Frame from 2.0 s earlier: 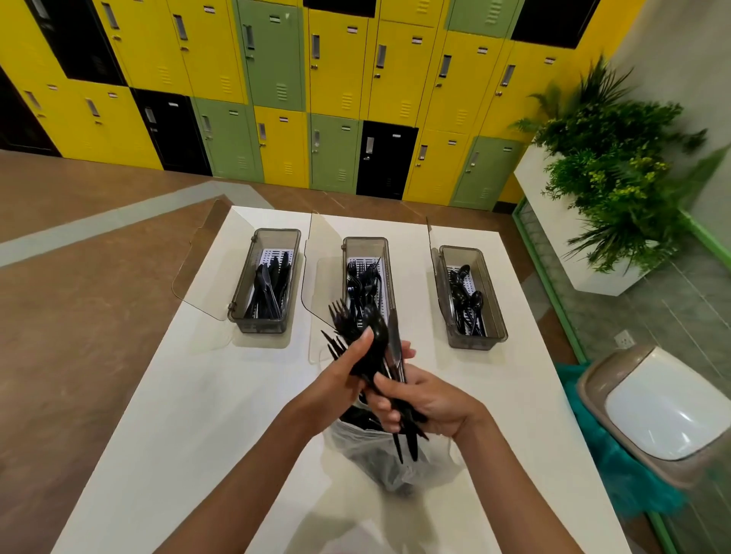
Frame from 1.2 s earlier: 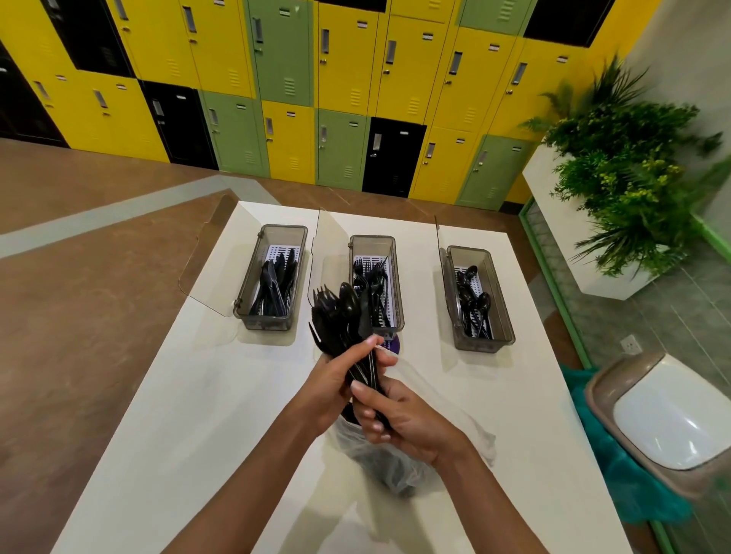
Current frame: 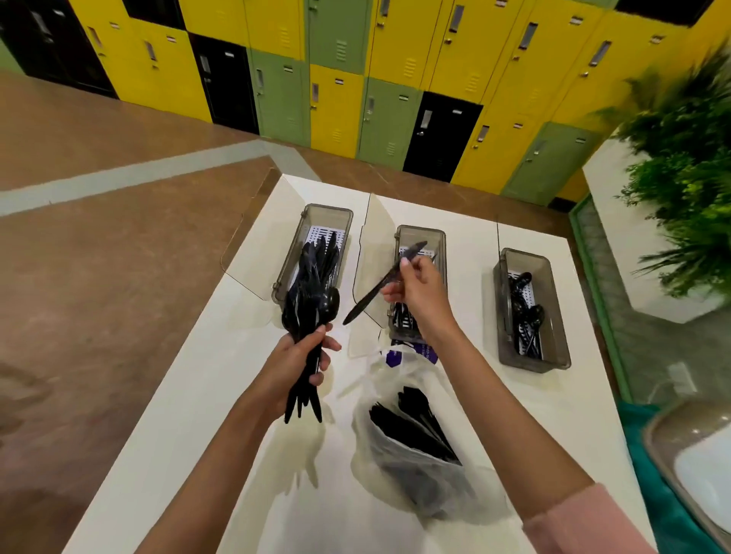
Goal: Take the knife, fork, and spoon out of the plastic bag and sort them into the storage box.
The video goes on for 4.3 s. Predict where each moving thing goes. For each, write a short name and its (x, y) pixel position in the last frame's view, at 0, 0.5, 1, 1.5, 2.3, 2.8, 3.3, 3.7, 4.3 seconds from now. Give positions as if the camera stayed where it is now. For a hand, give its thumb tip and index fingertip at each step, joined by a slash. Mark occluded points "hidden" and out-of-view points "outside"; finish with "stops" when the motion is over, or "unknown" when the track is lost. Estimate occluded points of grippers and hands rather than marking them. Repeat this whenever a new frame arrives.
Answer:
bunch of mixed black plastic cutlery: (306, 331) (288, 339) (316, 326) (385, 355) (462, 389) (466, 359) (472, 345) (472, 349) (440, 375)
black plastic knife: (385, 282) (320, 244) hidden hidden hidden hidden hidden hidden hidden
few black plastic spoons: hidden hidden (335, 301) (406, 326) (495, 370) (552, 332) (538, 316) hidden hidden
left hand: (326, 327)/(337, 330) (306, 319)/(315, 319) (336, 307)/(348, 307) (412, 338)/(427, 353) (493, 370)/(506, 388) (496, 350)/(512, 367) (501, 339)/(508, 342) (491, 344)/(505, 346) (467, 358)/(477, 361)
right hand: (405, 259)/(400, 271) (326, 227)/(325, 232) (347, 270)/(334, 270) (415, 297)/(408, 292) (505, 339)/(499, 324) (577, 303)/(581, 299) (534, 290)/(536, 287) (524, 285)/(518, 288) (494, 333)/(486, 324)

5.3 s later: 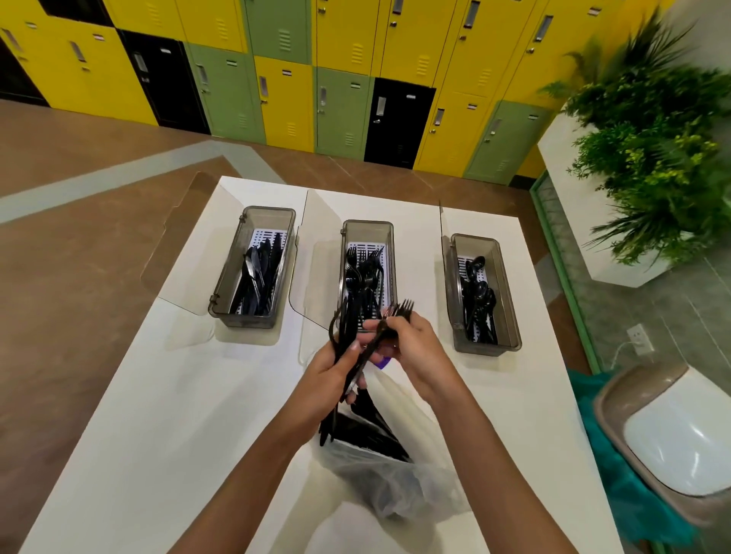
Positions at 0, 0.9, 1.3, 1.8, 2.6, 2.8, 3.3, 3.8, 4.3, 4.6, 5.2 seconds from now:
bunch of mixed black plastic cutlery: (342, 363) (312, 348) (324, 348) (329, 360) (308, 342) (292, 336) (248, 244) (251, 281) hidden hidden hidden
few black plastic forks: (375, 345) (370, 286) hidden hidden hidden hidden hidden hidden hidden hidden hidden
black plastic fork: hidden hidden (315, 318) (366, 250) hidden hidden hidden hidden hidden hidden hidden
left hand: (359, 341)/(375, 334) (326, 323)/(343, 323) (341, 321)/(362, 324) (351, 340)/(373, 341) (322, 315)/(341, 319) (302, 311)/(324, 318) (232, 316)/(235, 326) (250, 314)/(240, 325) (258, 311)/(250, 314) (346, 378)/(328, 350) (340, 379)/(337, 393)
right hand: (391, 318)/(373, 322) (369, 277)/(375, 268) (341, 251)/(335, 255) (379, 208)/(377, 209) (318, 277)/(310, 284) (295, 285)/(290, 288) (246, 199)/(251, 201) (244, 251)/(254, 254) (301, 247)/(289, 248) (368, 347)/(360, 360) (355, 444)/(365, 396)

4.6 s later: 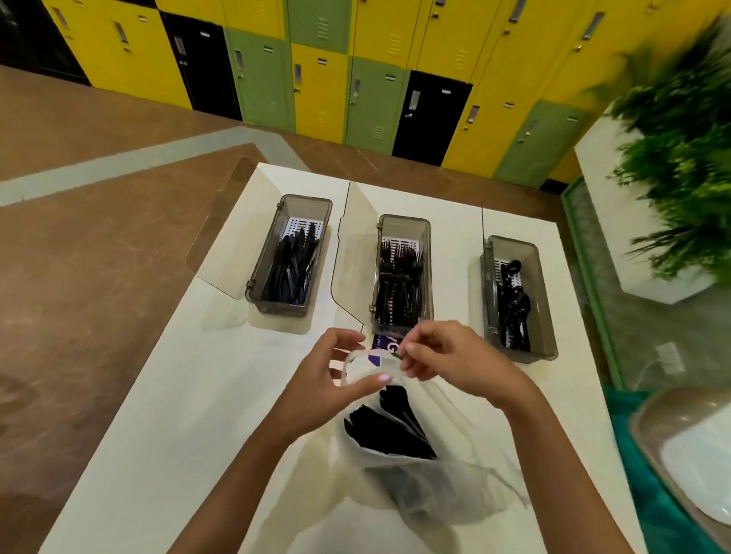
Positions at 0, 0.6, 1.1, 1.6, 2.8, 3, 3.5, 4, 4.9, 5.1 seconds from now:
translucent white plastic bag: (417, 445) (401, 447) (406, 447) (409, 448) (422, 472) stops
bunch of black plastic spoons and forks: hidden (391, 425) (388, 427) (423, 429) (418, 389) (416, 390) (416, 375) (415, 375) (422, 392) (417, 386)
pair of black plastic forks: hidden hidden hidden hidden (444, 367) (445, 370) (447, 366) (467, 340) (462, 376) (454, 371)
left hand: (388, 374)/(368, 344) (384, 375)/(381, 388) (390, 373)/(386, 385) (384, 354)/(382, 359) (443, 417)/(453, 395) (440, 413)/(439, 434) (432, 399)/(433, 419) (429, 393)/(429, 413) (435, 414)/(423, 444) (429, 405)/(422, 439)
right hand: (409, 345)/(400, 357) (382, 440)/(393, 393) (395, 434)/(398, 409) (426, 441)/(410, 411) (419, 362)/(377, 383) (421, 357)/(375, 381) (484, 319)/(423, 314) (493, 300)/(470, 313) (442, 328)/(429, 333) (433, 322)/(427, 326)

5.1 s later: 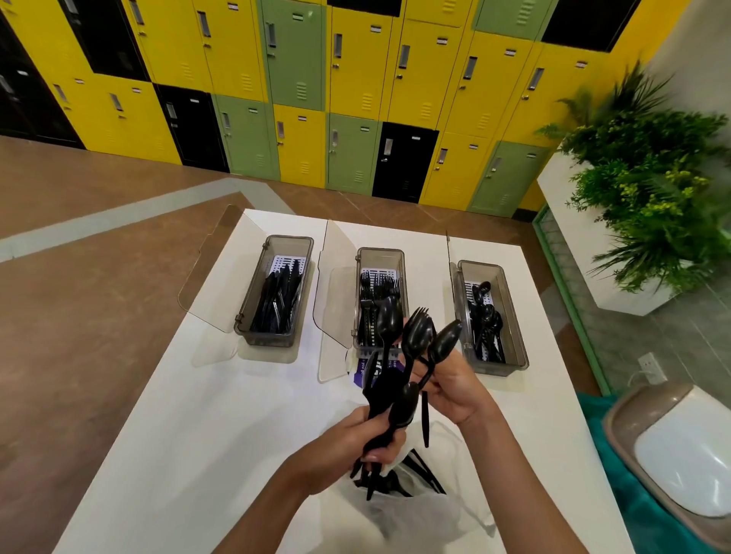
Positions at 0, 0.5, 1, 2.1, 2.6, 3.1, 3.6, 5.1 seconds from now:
bunch of black plastic spoons and forks: (391, 391) (367, 355) (335, 338) (377, 372) (388, 357) (440, 350) (475, 340) (495, 312)
pair of black plastic forks: (424, 377) (426, 331) (395, 271) hidden hidden hidden hidden hidden
small bunch of black plastic spoons: hidden hidden hidden (420, 320) (465, 389) (505, 358) (531, 364) (539, 320)
left hand: (401, 407)/(398, 439) (378, 372)/(379, 409) (351, 345)/(347, 385) (398, 389)/(396, 422) (411, 367)/(410, 407) (474, 352)/(481, 391) (493, 346)/(504, 386) (506, 307)/(511, 330)
right hand: (403, 334)/(397, 337) (413, 292)/(418, 299) (393, 258)/(384, 264) (416, 291)/(402, 297) (435, 342)/(430, 349) (463, 323)/(473, 334) (519, 310)/(491, 330) (520, 297)/(522, 309)

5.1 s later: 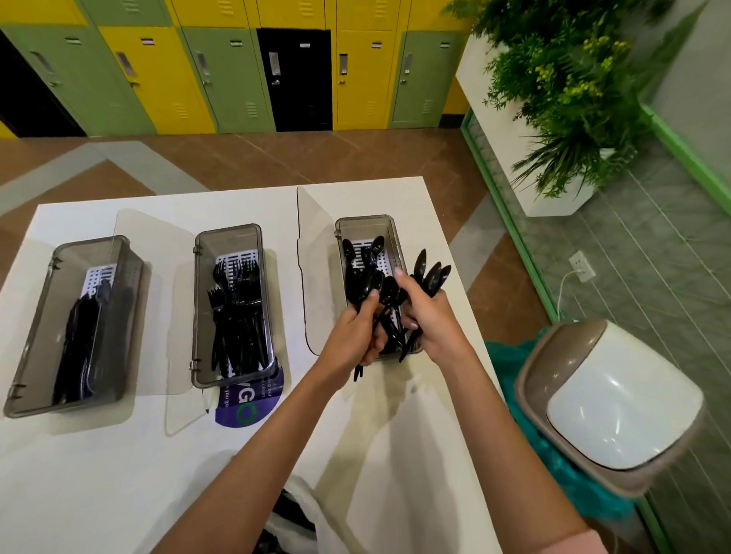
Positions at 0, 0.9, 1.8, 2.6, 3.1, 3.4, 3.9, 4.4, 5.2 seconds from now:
translucent white plastic bag: (303, 520) (303, 520) (303, 520) (255, 550) outside outside outside outside outside
bunch of black plastic spoons and forks: (365, 297) (361, 277) (365, 298) hidden hidden hidden hidden hidden hidden
small bunch of black plastic spoons: (420, 297) (410, 249) (390, 308) hidden hidden hidden hidden hidden hidden
bunch of black plastic knives and forks: hidden hidden hidden outside (261, 523) (268, 511) (267, 513) outside (247, 535)
left hand: (376, 289)/(391, 314) (383, 271)/(382, 271) (371, 328)/(377, 310) (144, 542)/(166, 518) (143, 551)/outside (142, 543)/outside outside/(179, 543) outside outside
right hand: (393, 270)/(397, 286) (392, 235)/(387, 243) (402, 278)/(392, 269) outside/(254, 548) (266, 533)/(276, 480) (276, 515)/(280, 468) (264, 508)/(272, 476) outside/(264, 531) outside/(253, 524)

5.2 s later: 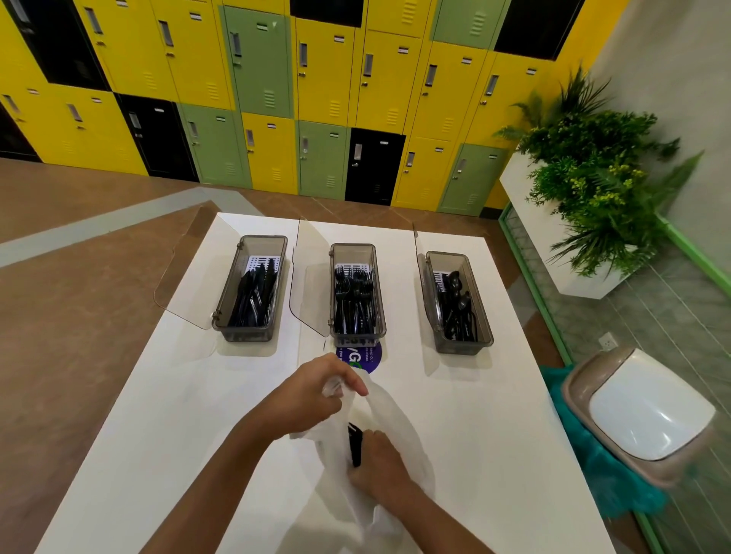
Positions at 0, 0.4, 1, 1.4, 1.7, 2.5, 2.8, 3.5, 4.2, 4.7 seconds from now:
translucent white plastic bag: (368, 445) (374, 437) (356, 422) (362, 423) (359, 420) (347, 461) stops
bunch of black plastic knives and forks: (358, 448) (361, 433) (368, 409) (370, 416) (379, 412) (405, 364) (388, 357) (359, 383) (346, 359) (329, 349)
black plastic fork: hidden hidden hidden hidden hidden hidden (404, 340) (377, 355) (374, 344) (404, 335)
left hand: (334, 397)/(368, 392) (364, 411)/(353, 383) (288, 394)/(319, 351) (339, 389)/(338, 370) (301, 398)/(319, 357) (297, 425)/(318, 378) (344, 374)/(348, 370) (381, 399)/(386, 386) (367, 367)/(374, 380) (353, 366)/(343, 387)
right hand: (350, 461)/(360, 444) (343, 449)/(349, 441) (372, 435)/(365, 419) (371, 446)/(370, 444) (370, 444)/(375, 432) (384, 354)/(382, 382) (367, 339)/(353, 373) (338, 360)/(322, 385) (360, 327)/(345, 329) (408, 316)/(400, 311)

